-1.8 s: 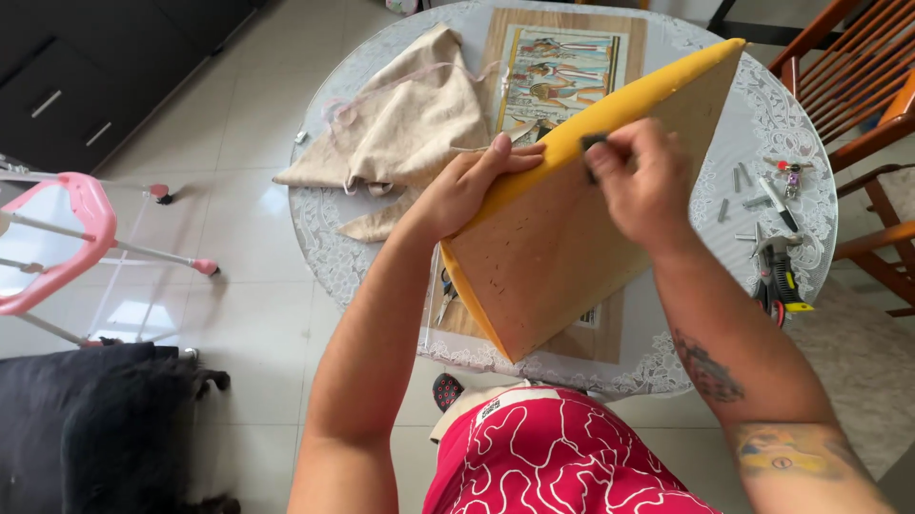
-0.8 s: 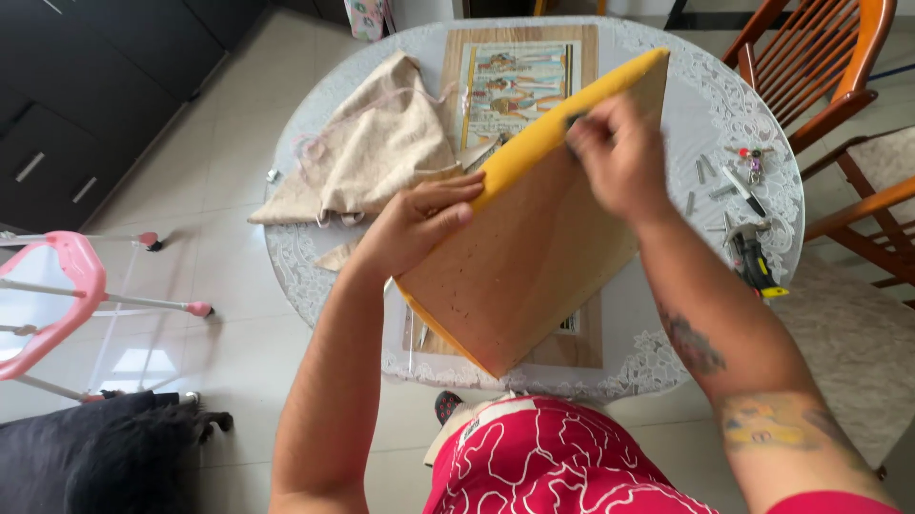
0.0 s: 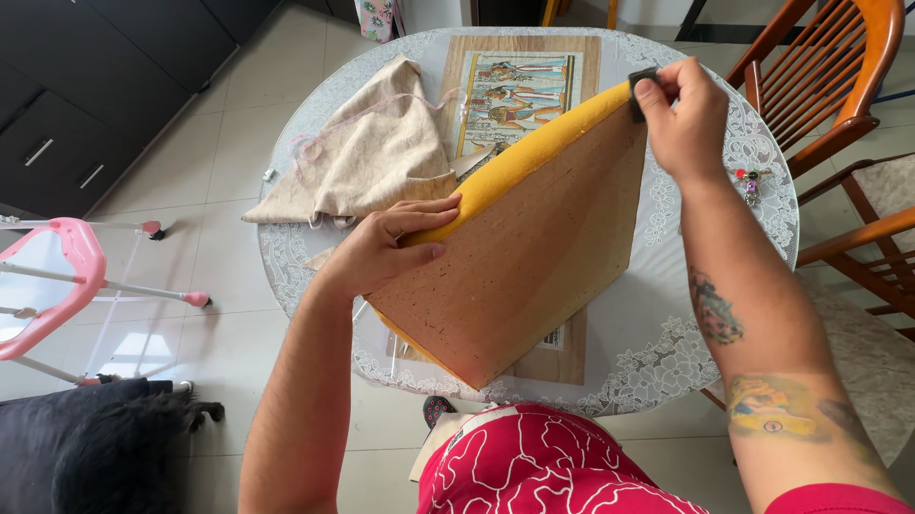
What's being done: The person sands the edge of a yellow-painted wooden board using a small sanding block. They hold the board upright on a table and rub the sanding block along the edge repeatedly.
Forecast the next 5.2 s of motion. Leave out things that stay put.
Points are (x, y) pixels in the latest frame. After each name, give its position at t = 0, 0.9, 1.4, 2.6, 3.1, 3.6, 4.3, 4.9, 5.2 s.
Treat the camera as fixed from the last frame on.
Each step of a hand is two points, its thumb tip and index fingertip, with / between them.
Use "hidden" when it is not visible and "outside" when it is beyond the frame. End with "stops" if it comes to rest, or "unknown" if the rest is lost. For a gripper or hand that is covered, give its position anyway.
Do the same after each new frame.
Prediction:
wooden board with yellow padding: (518, 236) (526, 235) (520, 237) (518, 214) (531, 218) (540, 214) (524, 230) (516, 229) (510, 224)
small dark sanding block: (640, 91) (634, 106) (592, 137) (488, 217) (449, 264) (446, 275) (694, 59) (643, 99) (590, 140)
left hand: (439, 255)/(457, 213) (472, 219)/(484, 195) (471, 212)/(483, 192) (437, 182)/(477, 198) (443, 169)/(498, 192) (449, 171)/(504, 192) (439, 199)/(476, 209) (450, 202)/(479, 203) (448, 204)/(475, 201)
right hand: (643, 84)/(657, 82) (636, 93)/(638, 97) (590, 124)/(595, 127) (487, 213)/(500, 205) (449, 262)/(462, 252) (452, 280)/(461, 268) (698, 52)/(699, 57) (643, 89)/(650, 91) (588, 130)/(597, 131)

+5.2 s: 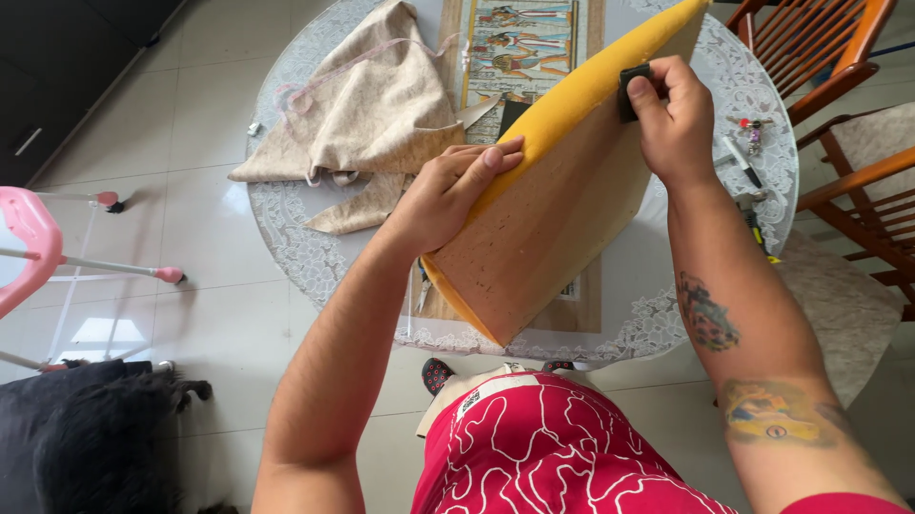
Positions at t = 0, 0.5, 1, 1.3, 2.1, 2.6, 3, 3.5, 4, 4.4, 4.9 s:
wooden board with yellow padding: (560, 178) (556, 195) (562, 172) (571, 174) (553, 174) (543, 197) (545, 192) (545, 197) (544, 195) (552, 199) (556, 205)
small dark sanding block: (632, 90) (549, 171) (472, 232) (442, 260) (485, 271) (558, 200) (604, 154) (655, 105) (607, 164) (656, 116) (642, 224)
left hand: (496, 156)/(517, 155) (495, 147)/(523, 155) (465, 134)/(516, 160) (466, 134)/(519, 160) (460, 132)/(511, 154) (457, 146)/(503, 167) (458, 152)/(502, 168) (459, 153)/(503, 169) (464, 155)/(504, 167) (474, 167)/(510, 174) (498, 246)/(460, 148)
right hand: (632, 78)/(639, 80) (549, 166)/(560, 157) (471, 235)/(485, 222) (440, 269)/(448, 253) (489, 279)/(499, 266) (560, 210)/(579, 199) (604, 165)/(625, 154) (649, 115)/(678, 105) (604, 178)/(629, 158) (649, 127)/(667, 100) (621, 231)/(634, 214)

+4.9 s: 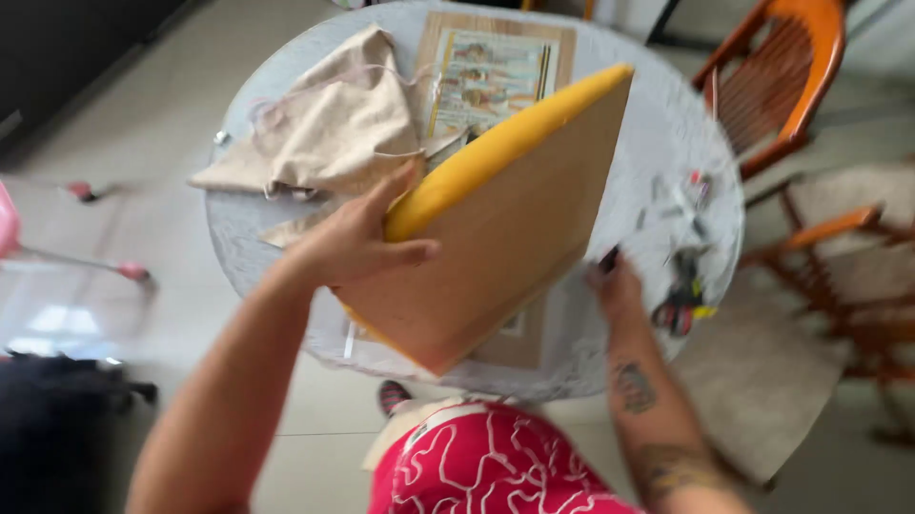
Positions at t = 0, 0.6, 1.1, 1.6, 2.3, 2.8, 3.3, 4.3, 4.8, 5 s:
wooden board with yellow padding: (493, 221) (530, 193) (574, 227) (585, 267) (552, 253) (546, 215) stops
small dark sanding block: (608, 260) (666, 249) (781, 229) (786, 255) (793, 249) (787, 182) (789, 190) (795, 186) (793, 181) (747, 182)
left hand: (433, 250)/(415, 156) (391, 269)/(402, 194) (400, 314)/(400, 292) (421, 345)/(406, 252) (428, 275)/(438, 222) (420, 250)/(428, 198) stops
right hand: (586, 263)/(602, 249) (679, 237)/(663, 219) (804, 236)/(804, 198) (815, 258)/(808, 242) (794, 242)/(790, 239) (797, 170)/(772, 183) (788, 180)/(775, 204) (792, 175)/(774, 198) (792, 175)/(775, 198) (768, 173)/(759, 195)

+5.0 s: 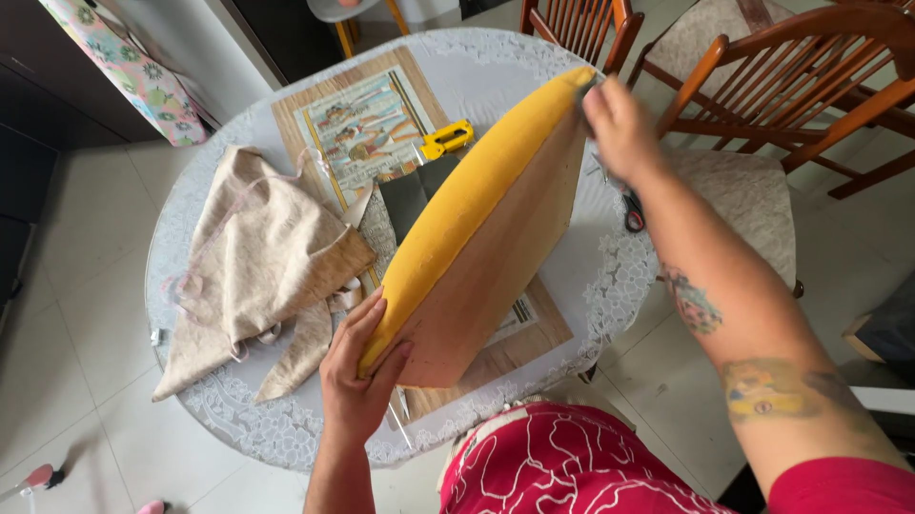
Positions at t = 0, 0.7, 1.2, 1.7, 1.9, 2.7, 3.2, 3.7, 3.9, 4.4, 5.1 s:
small dark sanding block: (588, 97) (568, 131) (601, 78) (557, 137) (577, 131) (545, 159) (593, 85) (594, 139) (630, 142) (667, 195) (634, 124)
left hand: (408, 343)/(384, 299) (412, 342)/(387, 299) (417, 342)/(392, 299) (419, 339)/(395, 296) (420, 340)/(395, 296) (416, 339)/(391, 297) (419, 342)/(394, 301) (424, 343)/(396, 299) (424, 341)/(400, 299) (420, 351)/(393, 308) (428, 351)/(401, 309)
right hand: (596, 83)/(602, 100) (577, 112)/(579, 104) (597, 82)/(612, 79) (554, 150)/(571, 153) (571, 140)/(589, 144) (546, 173)/(553, 160) (592, 99)/(603, 92) (607, 133)/(604, 122) (653, 144)/(646, 102) (655, 214)/(688, 197) (638, 135)/(653, 95)

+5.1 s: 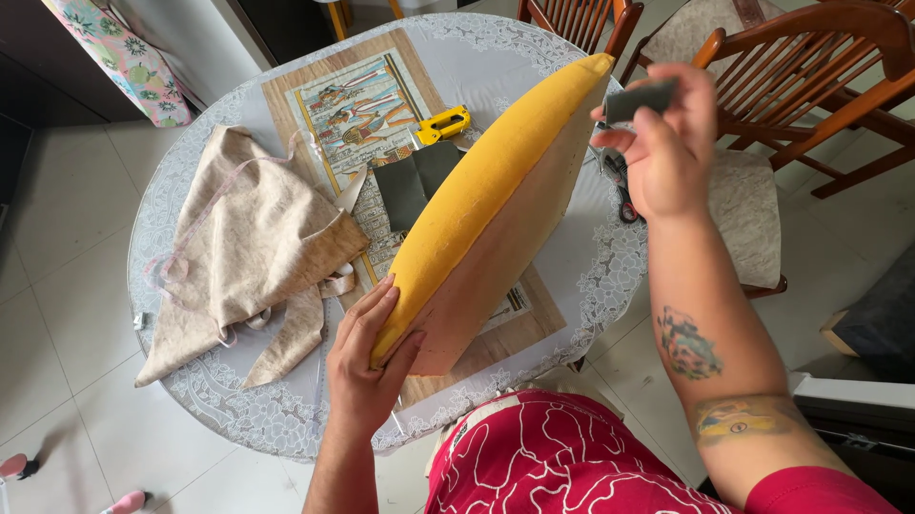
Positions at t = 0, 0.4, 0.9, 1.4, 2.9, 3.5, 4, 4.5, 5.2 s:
small dark sanding block: (638, 101) (471, 293) (565, 121) (540, 152) (542, 130) (601, 53) (594, 73) (572, 95) (548, 137)
right hand: (642, 113)/(659, 71) (470, 305)/(470, 261) (558, 129)/(575, 124) (542, 158)/(555, 147) (543, 140)/(556, 130) (597, 63)/(604, 61) (589, 81)/(596, 78) (567, 109)/(578, 99) (550, 133)/(566, 124)

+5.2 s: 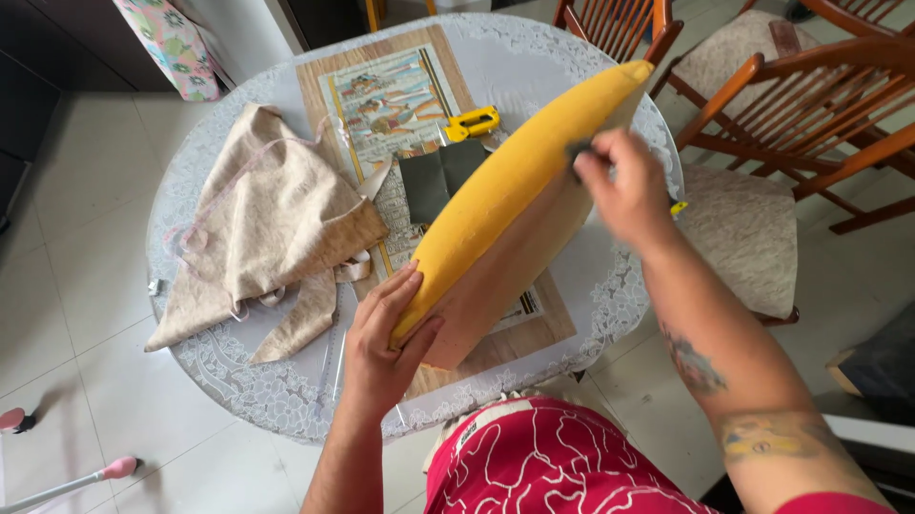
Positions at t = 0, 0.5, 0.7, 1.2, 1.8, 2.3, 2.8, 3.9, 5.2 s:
wooden board with yellow padding: (515, 217) (516, 214) (516, 213) (513, 210) (516, 217) (524, 214) (533, 223) (517, 227) (529, 224)
small dark sanding block: (580, 153) (598, 133) (595, 138) (653, 73) (627, 111) (601, 143) (591, 142) (561, 142) (567, 162)
left hand: (440, 320)/(416, 273) (439, 323)/(418, 276) (437, 322)/(416, 275) (431, 320)/(410, 274) (437, 325)/(416, 279) (443, 324)/(423, 276) (498, 266)/(469, 212) (501, 238)/(483, 164) (499, 242)/(494, 169)
right hand: (584, 149)/(600, 142) (600, 130)/(616, 125) (605, 126)/(620, 122) (651, 78)/(658, 86) (634, 105)/(632, 115) (610, 131)/(610, 141) (596, 137)/(592, 144) (566, 137)/(568, 145) (570, 163)/(573, 169)

